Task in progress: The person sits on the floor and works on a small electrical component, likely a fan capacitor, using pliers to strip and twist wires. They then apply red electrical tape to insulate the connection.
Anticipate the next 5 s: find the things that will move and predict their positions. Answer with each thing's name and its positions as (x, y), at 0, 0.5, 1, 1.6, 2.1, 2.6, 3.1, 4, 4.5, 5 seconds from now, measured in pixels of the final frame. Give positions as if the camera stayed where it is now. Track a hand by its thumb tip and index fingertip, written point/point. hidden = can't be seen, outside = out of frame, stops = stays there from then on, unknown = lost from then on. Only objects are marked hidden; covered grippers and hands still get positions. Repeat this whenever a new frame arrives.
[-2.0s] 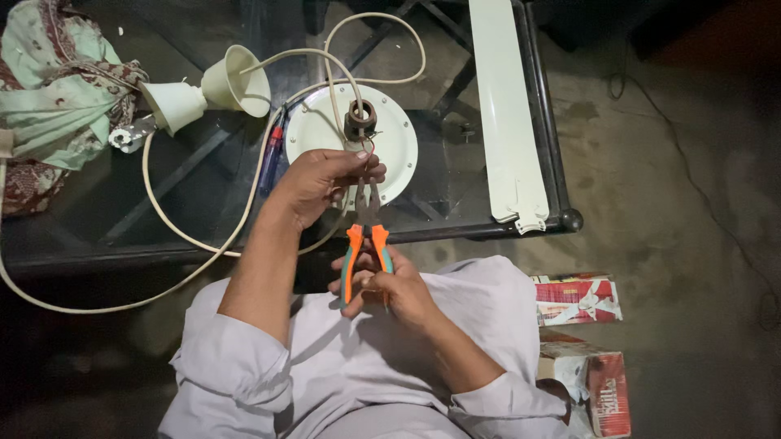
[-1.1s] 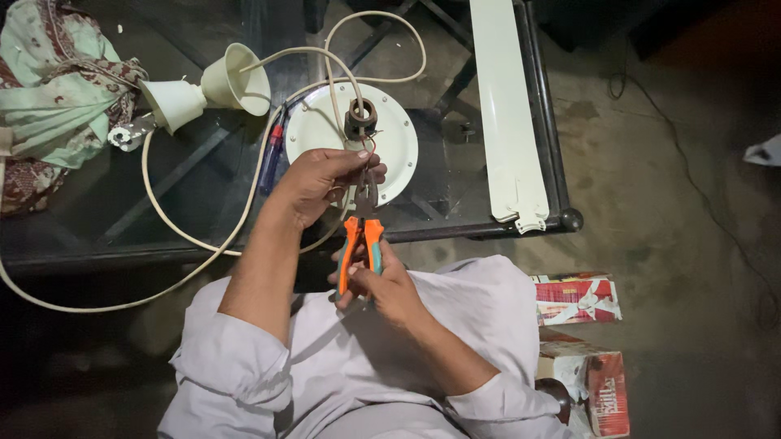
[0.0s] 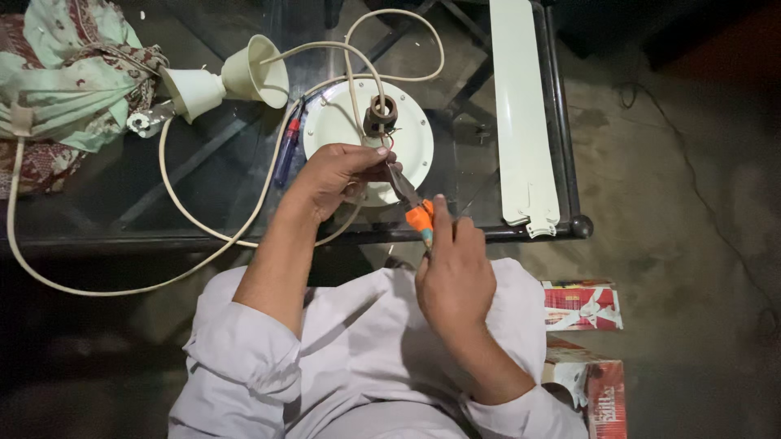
orange and teal pliers: (419, 215) (424, 224) (386, 227) (386, 222) (391, 219) (407, 220) (417, 218) (521, 172) (540, 160) (541, 172)
left hand: (383, 151)/(389, 159) (381, 149)/(388, 158) (382, 150)/(391, 156) (383, 149)/(393, 156) (383, 150)/(393, 157) (384, 152)/(391, 161) (383, 151)/(390, 160) (382, 162)/(389, 156) (382, 163)/(388, 145) (378, 160)/(372, 140)
right hand: (429, 260)/(443, 197) (432, 258)/(445, 207) (389, 258)/(376, 231) (392, 241)/(364, 229) (395, 235)/(368, 231) (399, 246)/(396, 233) (423, 262)/(443, 200) (505, 231)/(515, 186) (534, 215)/(532, 180) (533, 199)/(532, 178)

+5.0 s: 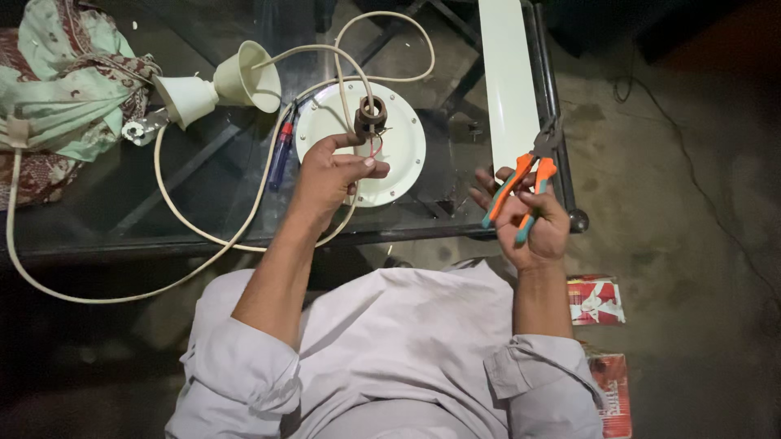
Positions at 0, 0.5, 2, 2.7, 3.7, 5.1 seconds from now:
orange and teal pliers: (533, 169) (463, 179) (440, 158) (450, 159) stops
thin red fan wires: (377, 145) (375, 144) (370, 139) (364, 144) stops
left hand: (371, 161)/(365, 142) (376, 172)/(363, 150) (360, 153)/(353, 150) (361, 152)/(351, 143) (354, 153)/(348, 133) (344, 123)/(353, 101)
right hand: (526, 198)/(525, 176) (457, 200)/(489, 171) (424, 163)/(439, 137) (383, 138)/(388, 125) (382, 142)/(384, 139) (380, 151)/(385, 140)

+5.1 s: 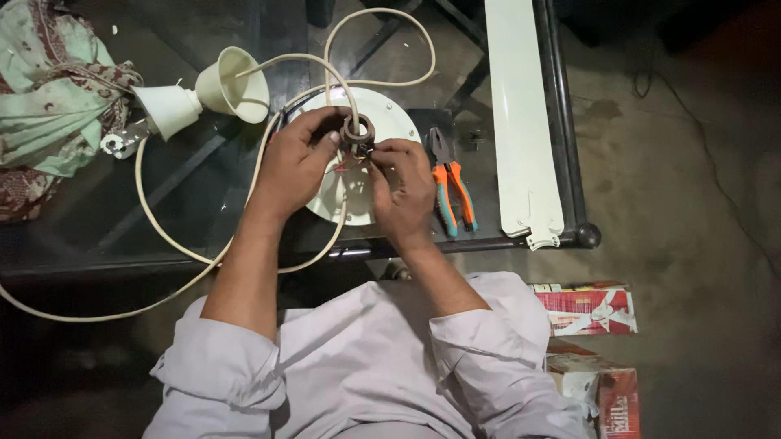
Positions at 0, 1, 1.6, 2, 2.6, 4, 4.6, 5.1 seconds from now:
left hand: (335, 137)/(344, 113) (350, 154)/(346, 110) (355, 151)/(343, 110) (355, 153)/(343, 114) (349, 156)/(347, 113) stops
right hand: (373, 166)/(377, 155) (375, 167)/(377, 145) (374, 168)/(374, 150) (373, 161)/(374, 148) (372, 164)/(378, 147) (366, 164)/(384, 137) (366, 149)/(364, 108) (373, 149)/(367, 110)

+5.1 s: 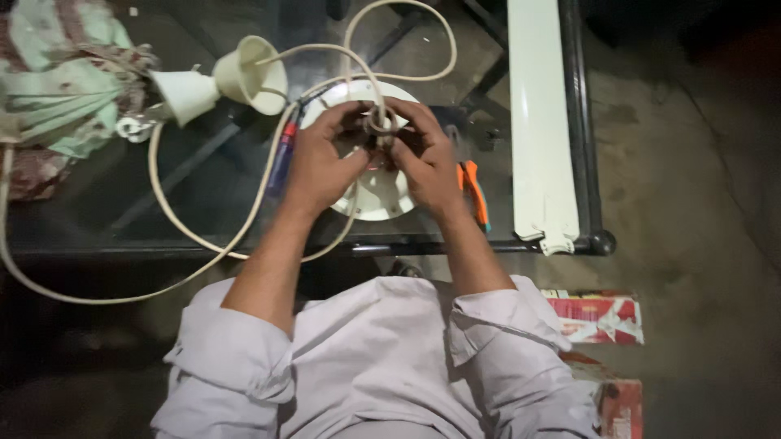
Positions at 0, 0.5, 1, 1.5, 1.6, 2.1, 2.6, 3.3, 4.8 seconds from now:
left hand: (364, 151)/(363, 107) (311, 141)/(216, 137) (372, 145)/(366, 110) (377, 142)/(369, 107) (376, 140)/(371, 104) (378, 134)/(369, 101) (386, 135)/(373, 100) (377, 148)/(368, 102) (367, 150)/(367, 109)
right hand: (391, 145)/(388, 106) (396, 139)/(392, 106) (392, 140)/(390, 103) (387, 141)/(385, 107) (387, 138)/(384, 102) (391, 134)/(388, 102) (392, 137)/(389, 104) (410, 113)/(386, 106) (402, 139)/(389, 112)

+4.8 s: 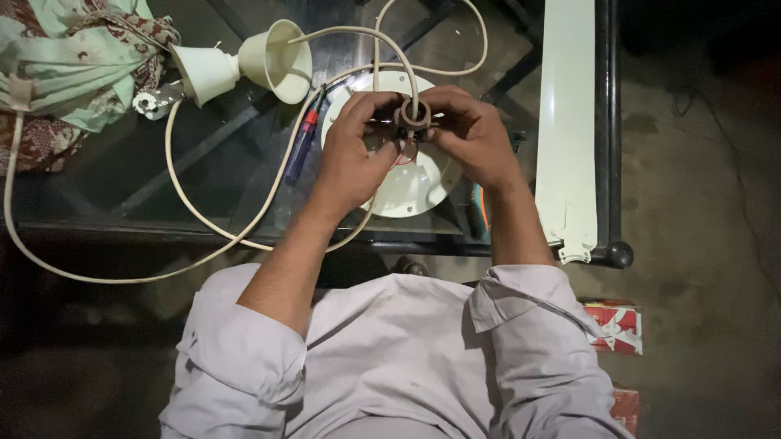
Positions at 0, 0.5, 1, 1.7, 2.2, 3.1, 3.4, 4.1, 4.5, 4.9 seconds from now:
left hand: (393, 144)/(397, 101) (390, 144)/(395, 104) (391, 142)/(399, 109) (399, 132)/(405, 98) (398, 131)/(402, 101) (393, 134)/(395, 97) (395, 132)/(398, 95) (397, 129)/(397, 98) stops

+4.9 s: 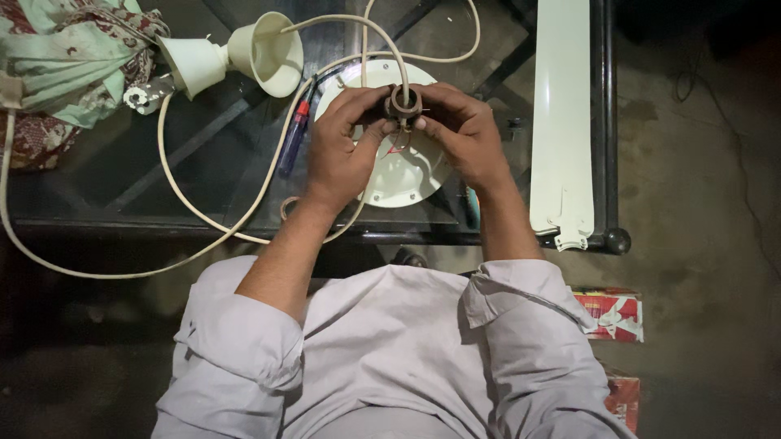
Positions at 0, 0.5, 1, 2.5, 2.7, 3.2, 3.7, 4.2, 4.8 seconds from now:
right hand: (414, 123)/(407, 92) (417, 122)/(409, 90) (416, 122)/(410, 89) (402, 135)/(413, 83) (400, 133)/(412, 83) (401, 132)/(409, 92) (403, 138)/(407, 95) stops

